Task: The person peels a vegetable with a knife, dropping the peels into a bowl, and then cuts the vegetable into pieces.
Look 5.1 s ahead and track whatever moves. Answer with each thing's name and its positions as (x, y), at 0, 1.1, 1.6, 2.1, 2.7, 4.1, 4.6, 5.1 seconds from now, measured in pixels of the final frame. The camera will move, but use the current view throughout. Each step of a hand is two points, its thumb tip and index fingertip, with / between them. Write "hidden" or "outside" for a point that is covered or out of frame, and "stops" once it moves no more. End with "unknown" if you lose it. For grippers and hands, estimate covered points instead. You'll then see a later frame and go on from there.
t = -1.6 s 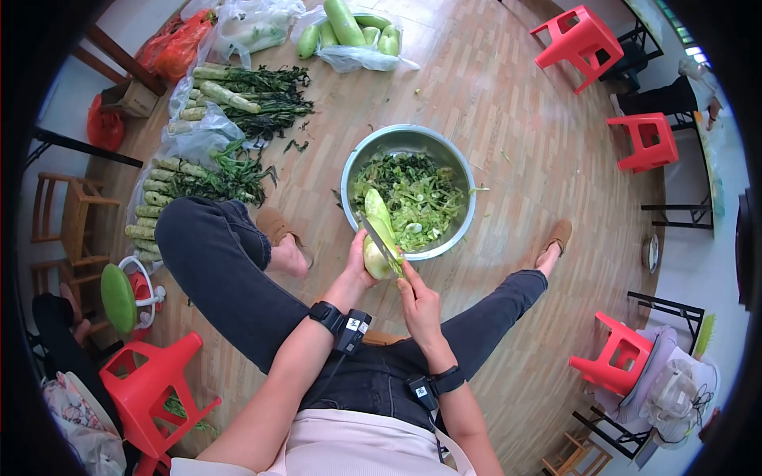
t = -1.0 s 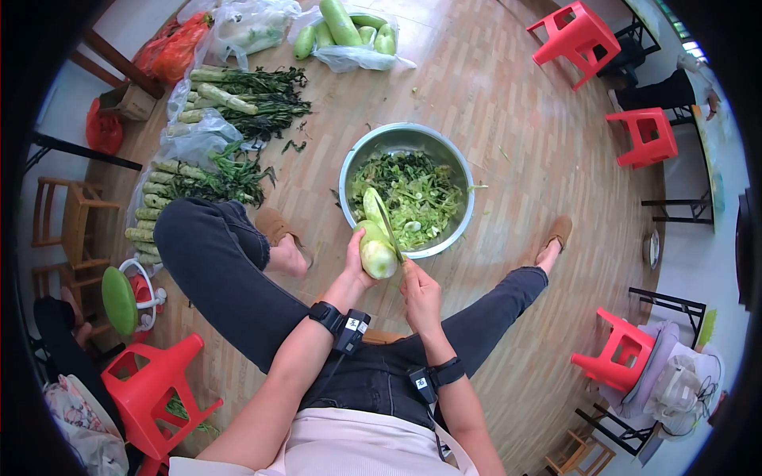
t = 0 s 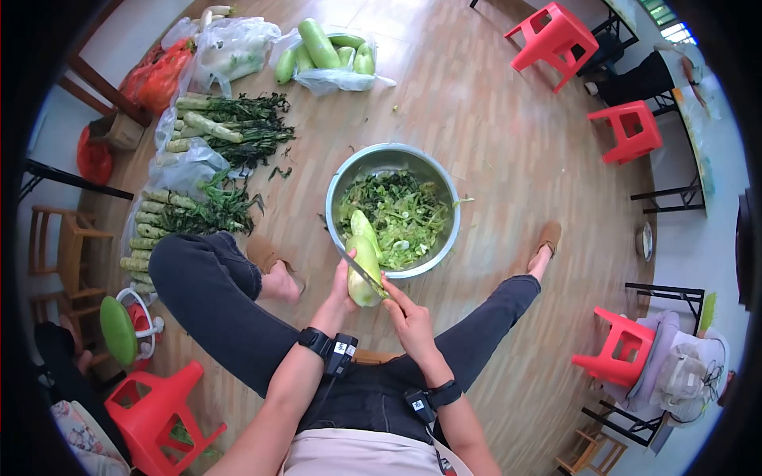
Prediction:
kitchen knife: (364, 274) (364, 279) (392, 258) (364, 286) (360, 273) (376, 267) (365, 287) (366, 279)
left hand: (352, 249)/(376, 259) (357, 252)/(379, 264) (354, 250)/(375, 257) (361, 249)/(381, 261) (359, 251)/(377, 258) (361, 248)/(378, 256) (368, 249)/(385, 262) (361, 247)/(379, 255)
right hand: (386, 304)/(386, 282) (383, 307)/(385, 284) (400, 284)/(392, 278) (387, 315)/(389, 290) (385, 301)/(384, 282) (394, 293)/(387, 283) (388, 315)/(390, 289) (386, 305)/(389, 285)

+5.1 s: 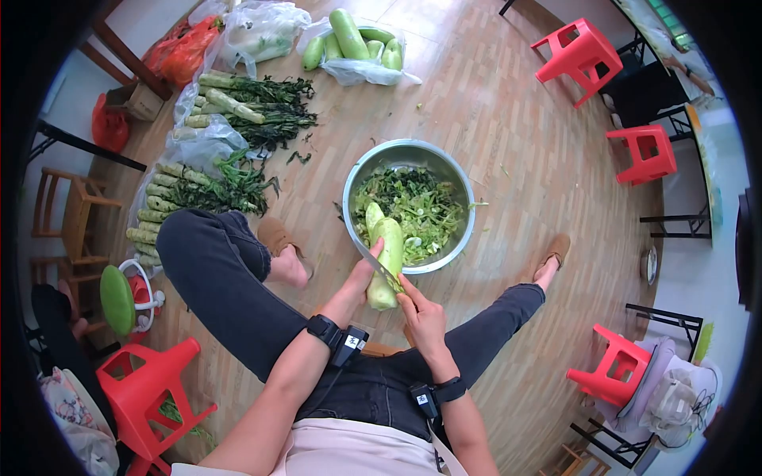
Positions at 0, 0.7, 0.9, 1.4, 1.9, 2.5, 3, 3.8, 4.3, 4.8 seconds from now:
kitchen knife: (382, 270) (389, 281) (386, 280) (385, 279) (383, 268) (416, 276) (381, 266) (386, 278) (379, 270) (424, 255)
right hand: (400, 298)/(404, 278) (412, 316)/(415, 290) (403, 315)/(410, 289) (403, 312)/(410, 287) (399, 301)/(405, 279) (424, 289)/(428, 270) (402, 301)/(402, 278) (407, 310)/(411, 281) (396, 302)/(401, 279) (429, 285)/(418, 276)

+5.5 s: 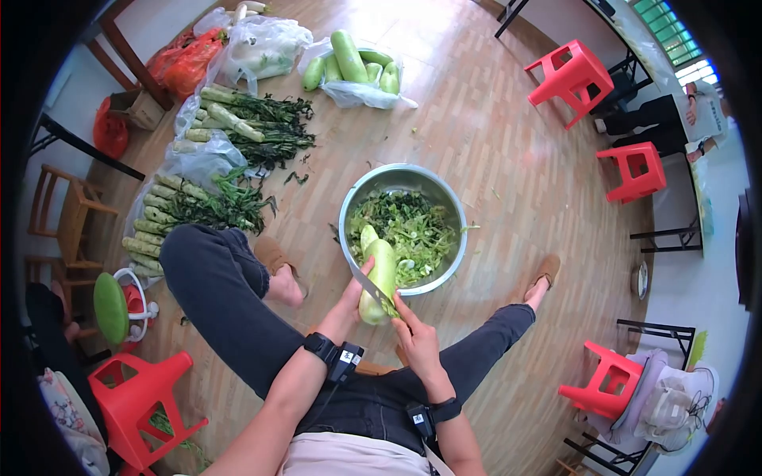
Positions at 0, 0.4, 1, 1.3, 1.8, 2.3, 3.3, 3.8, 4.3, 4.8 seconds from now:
kitchen knife: (376, 293) (416, 280) (374, 296) (389, 282) (369, 302) (375, 292) (382, 305) (378, 297) (385, 302) (378, 294)
right hand: (392, 323)/(397, 298) (421, 309)/(420, 293) (392, 325)/(395, 302) (401, 311)/(398, 294) (393, 329)/(396, 302) (389, 316)/(395, 297) (398, 338)/(404, 312) (394, 329)/(400, 306) (404, 330)/(407, 305) (396, 325)/(401, 301)

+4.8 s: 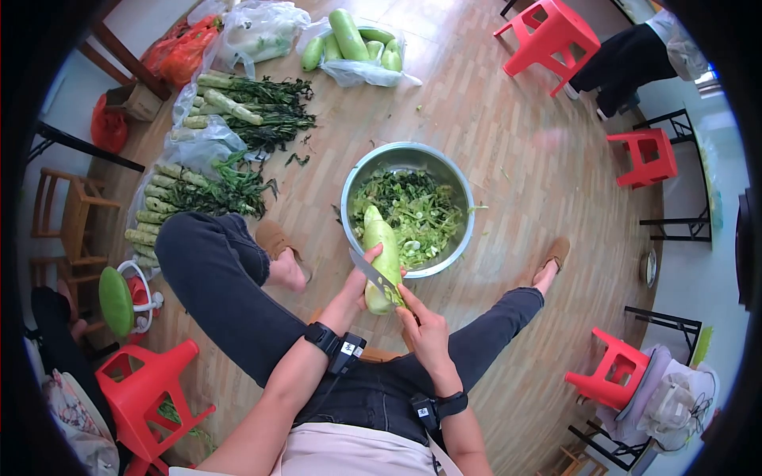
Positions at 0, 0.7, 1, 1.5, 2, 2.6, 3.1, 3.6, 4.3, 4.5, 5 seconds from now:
kitchen knife: (380, 280) (376, 284) (385, 274) (376, 287) (398, 270) (399, 281) (379, 282) (400, 267) (380, 289) (383, 297) (379, 282)
left hand: (379, 246)/(398, 259) (384, 247)/(400, 260) (378, 244)/(394, 253) (377, 241)/(395, 253) (379, 242)/(400, 253) (374, 242)/(387, 246) (372, 240)/(396, 252) (363, 238)/(389, 248) (361, 235)/(390, 246) (353, 231)/(385, 241) (357, 234)/(387, 241)
right hand: (398, 312)/(404, 288) (398, 317)/(401, 292) (401, 305)/(405, 286) (400, 313)/(404, 288) (406, 306)/(410, 283) (402, 299)/(404, 281) (398, 312)/(403, 288) (405, 289)/(404, 272) (400, 323)/(403, 299) (402, 326)/(409, 301) (395, 315)/(404, 288)

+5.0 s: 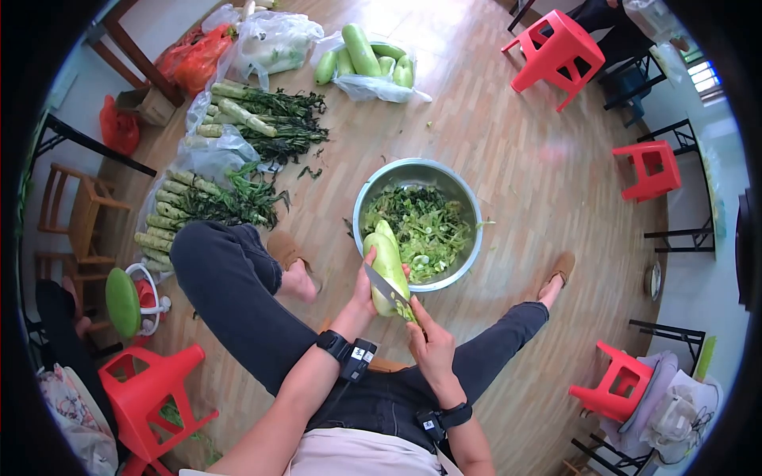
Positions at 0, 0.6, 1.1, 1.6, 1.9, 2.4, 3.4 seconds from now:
kitchen knife: (392, 294) (392, 286) (429, 280) (395, 289) (388, 287) (418, 277) (397, 296)
left hand: (370, 248)/(398, 255) (371, 251)/(396, 257) (369, 247)/(399, 254) (371, 250)/(401, 255) (370, 249)/(403, 258) (379, 253)/(404, 258) (389, 255)/(413, 269)
right hand: (406, 326)/(416, 300) (406, 321)/(411, 299) (434, 309)/(432, 293) (408, 325)/(419, 298) (403, 322)/(413, 296) (422, 312)/(422, 293) (414, 324)/(417, 301)

